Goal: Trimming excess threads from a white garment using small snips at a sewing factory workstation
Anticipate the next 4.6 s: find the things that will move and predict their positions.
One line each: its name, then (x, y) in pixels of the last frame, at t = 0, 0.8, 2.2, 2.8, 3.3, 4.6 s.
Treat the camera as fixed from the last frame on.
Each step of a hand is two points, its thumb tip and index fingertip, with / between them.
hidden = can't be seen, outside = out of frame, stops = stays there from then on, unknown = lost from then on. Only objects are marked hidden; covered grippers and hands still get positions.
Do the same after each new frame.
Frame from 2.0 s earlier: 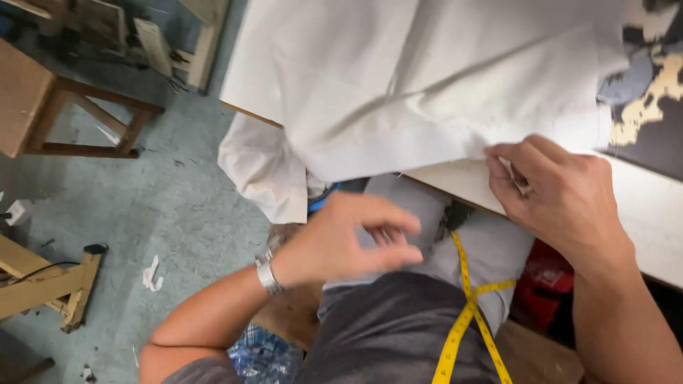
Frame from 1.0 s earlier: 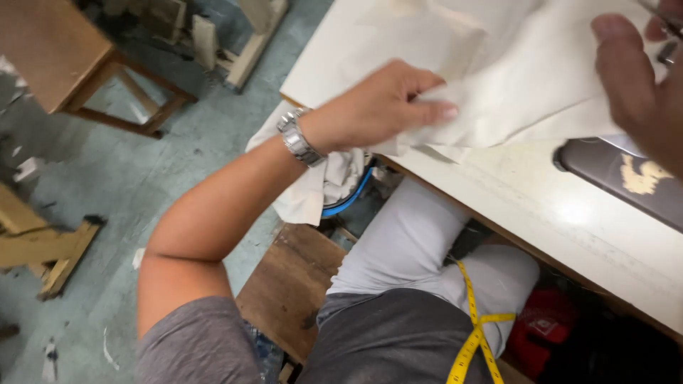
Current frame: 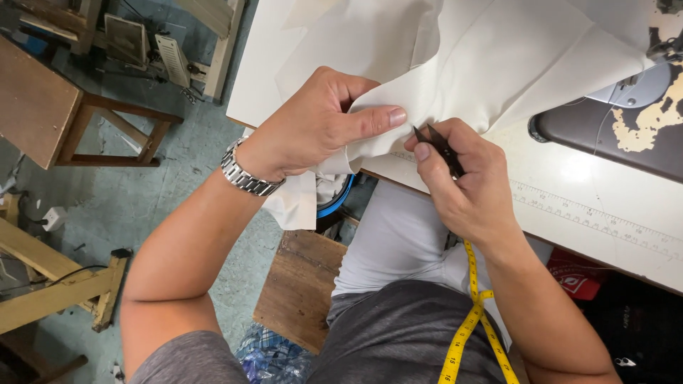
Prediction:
white garment: (454, 64) (450, 51) (423, 63) (447, 67) (456, 67) (395, 138)
small black thread snips: (440, 150) (455, 145) (495, 139) (511, 178) (523, 179) (488, 64)
left hand: (403, 113)/(393, 136) (395, 115)/(385, 140) (404, 119)/(380, 141) (428, 132)/(405, 143) (432, 138)/(439, 144) (362, 124)/(364, 120)
right hand: (422, 145)/(418, 149) (432, 139)/(425, 141) (457, 124)/(463, 133) (472, 155)/(476, 165) (481, 155)/(483, 158) (432, 137)/(404, 62)

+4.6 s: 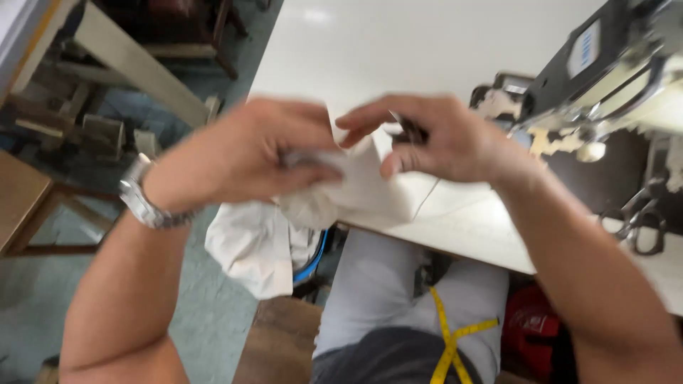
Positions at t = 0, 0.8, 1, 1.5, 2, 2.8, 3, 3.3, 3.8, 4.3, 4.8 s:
white garment: (357, 181) (377, 188) (376, 198) (375, 201) (379, 201) (379, 206) (378, 204) (378, 207) (377, 208) (380, 207) (375, 205)
small black thread snips: (409, 131) (497, 255) (523, 283) (426, 253) (413, 259) (417, 261) (410, 264) (417, 261) (416, 261) (414, 260) (424, 249)
left hand: (334, 173)/(335, 171) (393, 284)/(429, 297) (366, 252)/(374, 237) (386, 257)/(391, 251) (384, 257)/(390, 250) (381, 260)/(384, 254) (381, 261)/(385, 257) (381, 259)/(386, 255) (383, 257)/(388, 258) (383, 257)/(384, 270) (387, 257)/(393, 244)
right hand: (382, 176)/(358, 134) (481, 231)/(472, 225) (477, 271)/(485, 244) (417, 250)/(410, 244) (400, 258)/(398, 258) (401, 256)/(402, 258) (395, 260)/(396, 263) (398, 255)/(401, 260) (399, 256)/(402, 258) (400, 254)/(401, 259) (404, 238)/(408, 242)

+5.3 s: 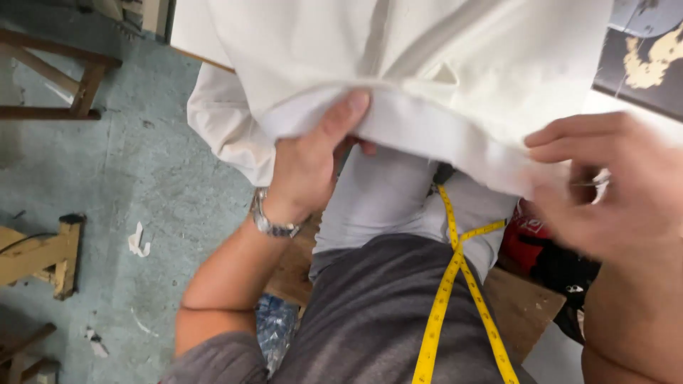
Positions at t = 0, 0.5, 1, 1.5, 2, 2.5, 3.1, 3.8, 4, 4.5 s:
white garment: (406, 64) (447, 60) (463, 65) (461, 74) (460, 77) (458, 76) (452, 75) (437, 39) (448, 27) (416, 94)
small black thread snips: (587, 183) (527, 165) (470, 147) (465, 147) (462, 148) (463, 148) (472, 136) (543, 40) (603, 157) (587, 202)
left hand: (362, 102)/(372, 132) (413, 97)/(392, 95) (437, 95)/(386, 111) (435, 109)/(371, 112) (432, 114)/(370, 117) (432, 116)/(370, 118) (430, 114)/(360, 121) (370, 17)/(340, 21) (453, 218)/(474, 188) (427, 173)/(437, 173)
right hand: (515, 167)/(529, 133) (615, 74)/(616, 54) (442, 140)/(440, 135) (441, 135)/(441, 140) (437, 137)/(440, 144) (437, 138)/(441, 145) (462, 120)/(467, 119) (517, 71)/(511, 45) (613, 134)/(627, 84) (553, 193)/(548, 182)

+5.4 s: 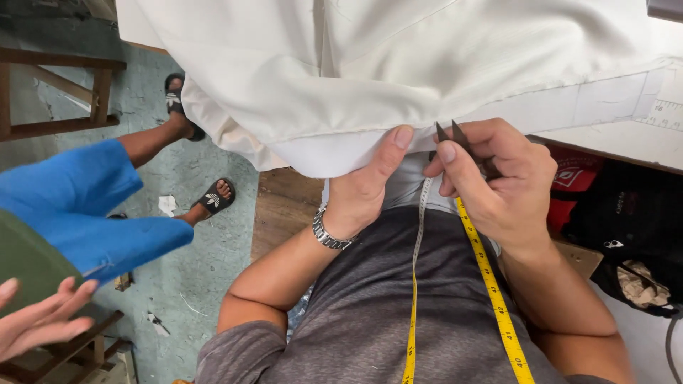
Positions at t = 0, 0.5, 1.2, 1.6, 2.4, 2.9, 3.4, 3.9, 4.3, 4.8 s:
white garment: (379, 69) (375, 79) (375, 80) (375, 80) (379, 47) (371, 41) (447, 35) (419, 30) stops
small black thread snips: (464, 151) (452, 157) (484, 148) (577, 105) (640, 135) (534, 116) (527, 127) (478, 126) (471, 130) (469, 130)
left hand: (407, 134)/(407, 116) (415, 146)/(409, 125) (412, 149)/(411, 123) (415, 154)/(419, 130) (370, 108)/(370, 85) (455, 153)/(476, 146) (438, 68)/(368, 90) (437, 69)/(350, 83) (439, 69)/(345, 75) (439, 71)/(342, 71)
right hand: (444, 144)/(445, 144) (434, 153)/(435, 148) (446, 136)/(459, 130) (521, 99)/(542, 96) (549, 106)/(565, 92) (516, 137)/(534, 95) (511, 127)/(517, 106) (456, 117)/(459, 118) (447, 122)/(453, 124) (445, 122)/(450, 124)

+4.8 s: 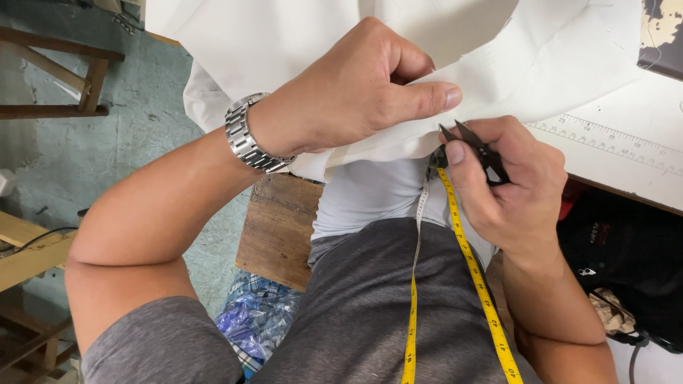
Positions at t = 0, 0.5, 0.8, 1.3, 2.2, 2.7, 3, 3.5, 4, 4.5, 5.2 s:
white garment: (448, 59) (451, 59) (454, 33) outside outside (378, 49) (376, 94) (390, 95) (401, 100) (393, 104) (386, 104)
small black thread snips: (478, 151) (491, 147) (510, 148) (517, 143) outside (598, 146) (554, 155) (483, 170) (468, 175) (459, 177) (459, 182)
left hand: (459, 95)/(374, 86) (459, 95)/(375, 84) (469, 84)/(379, 92) (470, 71)/(385, 98) outside (457, 179)/(505, 159) (431, 155)/(435, 169) (417, 155)/(421, 137) (425, 157)/(425, 150) (419, 160)/(418, 156) (419, 162)/(417, 159)
right hand: (456, 142)/(461, 144) (472, 136)/(475, 137) (469, 126)/(481, 113) (471, 121)/(488, 126) outside (590, 121)/(587, 124) (581, 207)/(617, 174) (462, 161)/(456, 156) (450, 166)/(443, 168) (443, 167)/(441, 172) (440, 172)/(439, 176)

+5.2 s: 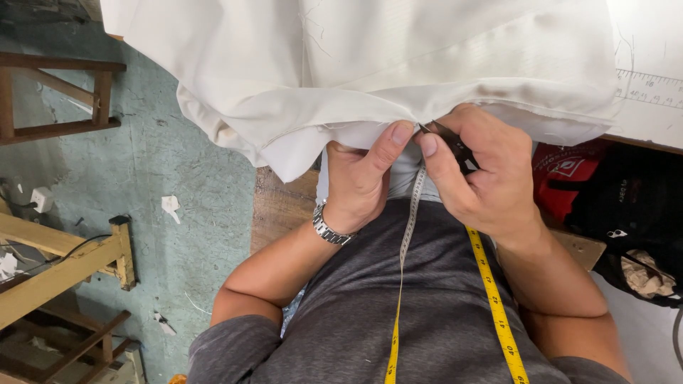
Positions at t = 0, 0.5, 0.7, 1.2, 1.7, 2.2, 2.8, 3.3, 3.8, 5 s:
white garment: (363, 69) (363, 73) (362, 73) (355, 69) (345, 61) (341, 23) (460, 12) (468, 9) (459, 14) (455, 22)
small black thread snips: (450, 145) (465, 132) (486, 147) (607, 117) (539, 133) (557, 157) outside (497, 91) (496, 98) (489, 99)
left hand: (405, 129)/(404, 126) (405, 128)/(403, 115) (406, 130)/(402, 124) (414, 130)/(411, 114) (428, 127)/(438, 111) (374, 72)/(365, 38) (459, 44)/(393, 58) (468, 35)/(410, 37) (448, 51)/(448, 38) (449, 55)/(450, 43)
right hand: (428, 136)/(429, 141) (443, 124)/(438, 130) (437, 126)/(450, 119) (542, 98)/(560, 101) (478, 114)/(488, 125) (511, 134)/(530, 104) outside (471, 77)/(480, 88) (469, 83)/(472, 90) (466, 86)/(467, 84)

